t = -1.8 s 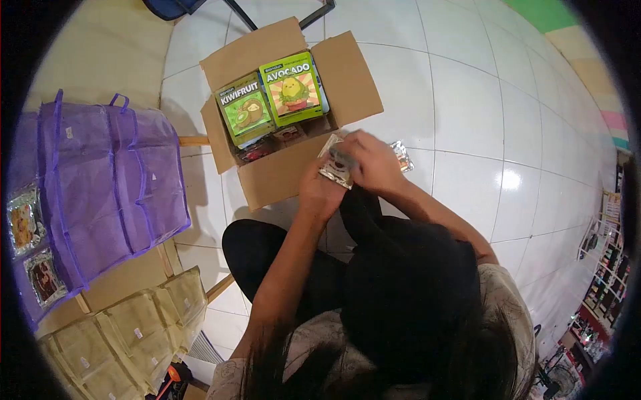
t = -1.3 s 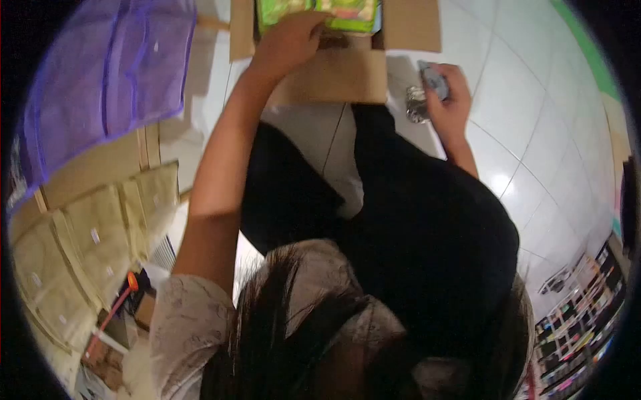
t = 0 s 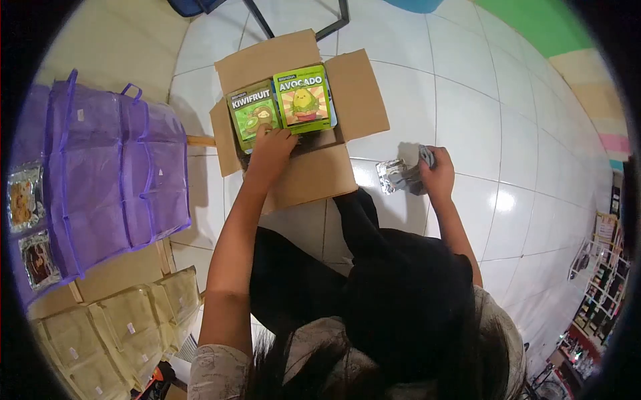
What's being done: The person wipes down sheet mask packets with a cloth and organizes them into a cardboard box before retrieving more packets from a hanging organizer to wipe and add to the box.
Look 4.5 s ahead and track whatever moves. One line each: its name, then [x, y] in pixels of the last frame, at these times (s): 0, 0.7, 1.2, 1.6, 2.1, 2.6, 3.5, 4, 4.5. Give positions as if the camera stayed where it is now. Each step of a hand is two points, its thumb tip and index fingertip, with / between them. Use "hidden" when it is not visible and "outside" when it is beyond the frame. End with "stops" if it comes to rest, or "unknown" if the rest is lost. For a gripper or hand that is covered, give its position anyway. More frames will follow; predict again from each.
grey cloth: [416, 172] [409, 164] [402, 179] [342, 179] [359, 187] [362, 184] [364, 151] [414, 162] [417, 168]
small silver mask packet: [391, 176] [392, 175] [368, 184] [338, 169] [333, 173] [331, 167] [326, 190] [287, 146] hidden
left hand: [290, 145]/[293, 142] [334, 166]/[334, 160] [364, 166]/[373, 155] [319, 160]/[341, 148] [308, 166]/[329, 152] [307, 157]/[324, 141] [323, 170]/[349, 146] [276, 146]/[273, 144] [292, 151]/[293, 145]
right hand: [422, 160]/[427, 149] [405, 170]/[415, 160] [380, 172]/[389, 162] [346, 185]/[346, 167] [347, 205]/[340, 192] [352, 171]/[359, 165] [327, 185]/[330, 173] [423, 131]/[422, 138] [404, 172]/[420, 163]

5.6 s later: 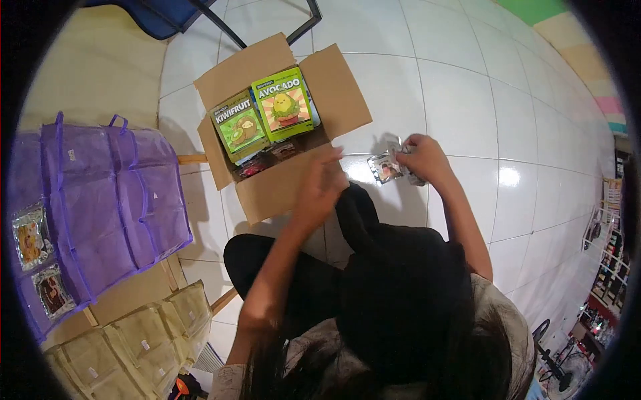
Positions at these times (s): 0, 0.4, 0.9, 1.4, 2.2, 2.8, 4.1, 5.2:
grey cloth: [410, 165] [346, 163] [338, 176] [341, 157] [340, 181] [346, 160] [423, 167] [343, 186]
small silver mask packet: [388, 158] [331, 157] [325, 164] [326, 170] [306, 173] [327, 168] hidden hidden
small silver mask packet: hidden hidden [388, 166] [388, 166] [388, 166] [388, 166] [385, 166] [333, 164]
left hand: [343, 175]/[338, 156] [297, 154]/[327, 140] [310, 164]/[325, 158] [315, 166]/[330, 157] [279, 156]/[310, 154] [322, 173]/[332, 160] [285, 143]/[278, 140] [325, 166]/[348, 151]
right hand: [395, 158]/[407, 151] [344, 168]/[345, 153] [341, 184]/[336, 168] [340, 168]/[336, 150] [331, 189]/[330, 172] [346, 168]/[341, 154] [389, 165]/[401, 160] [337, 195]/[338, 176]

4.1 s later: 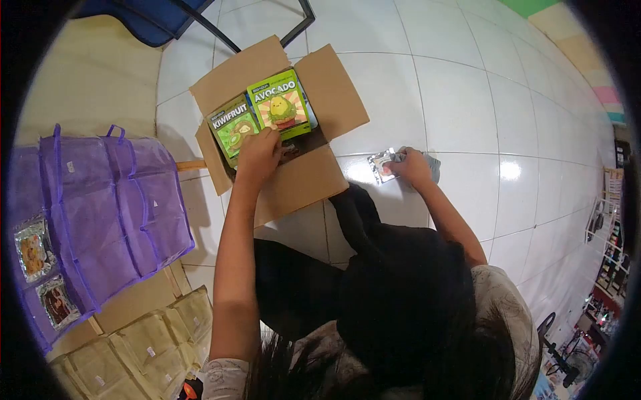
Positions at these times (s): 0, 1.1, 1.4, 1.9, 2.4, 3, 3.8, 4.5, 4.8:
grey cloth: [423, 165] [342, 188] [340, 170] [327, 188] [346, 156] [364, 165] [382, 162] [384, 163] [391, 163]
small silver mask packet: [384, 166] [329, 168] [323, 182] [307, 179] [293, 182] [276, 156] hidden hidden hidden
green avocado mask packet: [279, 105] [279, 105] [279, 105] [279, 105] [279, 105] [279, 105] [279, 105] [278, 102] [268, 92]
left hand: [282, 147]/[276, 143] [323, 168]/[346, 153] [318, 180]/[333, 166] [302, 180]/[320, 166] [283, 177]/[302, 158] [273, 156]/[269, 151] [292, 148]/[301, 138] [292, 150]/[298, 146] [273, 153]/[285, 144]
right hand: [388, 165]/[400, 159] [336, 197]/[336, 178] [341, 175]/[339, 159] [334, 196]/[324, 181] [333, 193]/[320, 176] [352, 147]/[353, 143] [372, 141]/[374, 140] [374, 138]/[376, 137] [386, 137]/[387, 137]

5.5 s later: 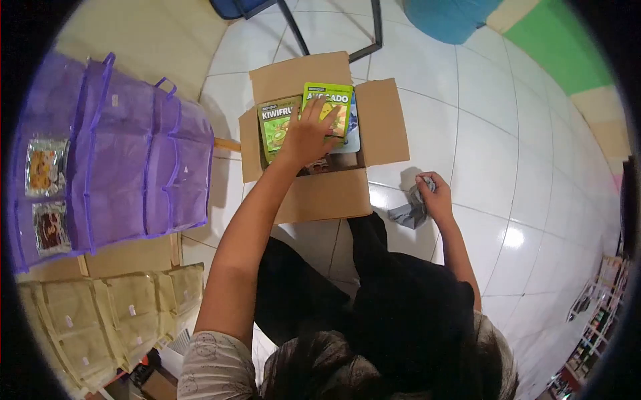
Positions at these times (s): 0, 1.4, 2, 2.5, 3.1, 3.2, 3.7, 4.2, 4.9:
grey cloth: [413, 205] [410, 206] [408, 207] [409, 190] [412, 184] [412, 184] [409, 208] [452, 231] [422, 215]
silver and orange mask packets: [46, 167] [46, 167] [46, 167] [46, 167] [54, 156] [47, 160] hidden [413, 222] [403, 205]
left hand: [336, 145]/[338, 109] [340, 149]/[360, 108] [337, 161]/[350, 103] [85, 155]/[61, 118] [34, 160]/[36, 149] [28, 165]/[31, 153] unknown
right hand: [418, 179]/[420, 180] [413, 181]/[416, 181] [413, 181]/[417, 179] [407, 189]/[413, 182] [408, 185]/[409, 181] [408, 184]/[410, 180] [409, 188]/[418, 177] [460, 213]/[467, 206] [422, 215]/[427, 203]

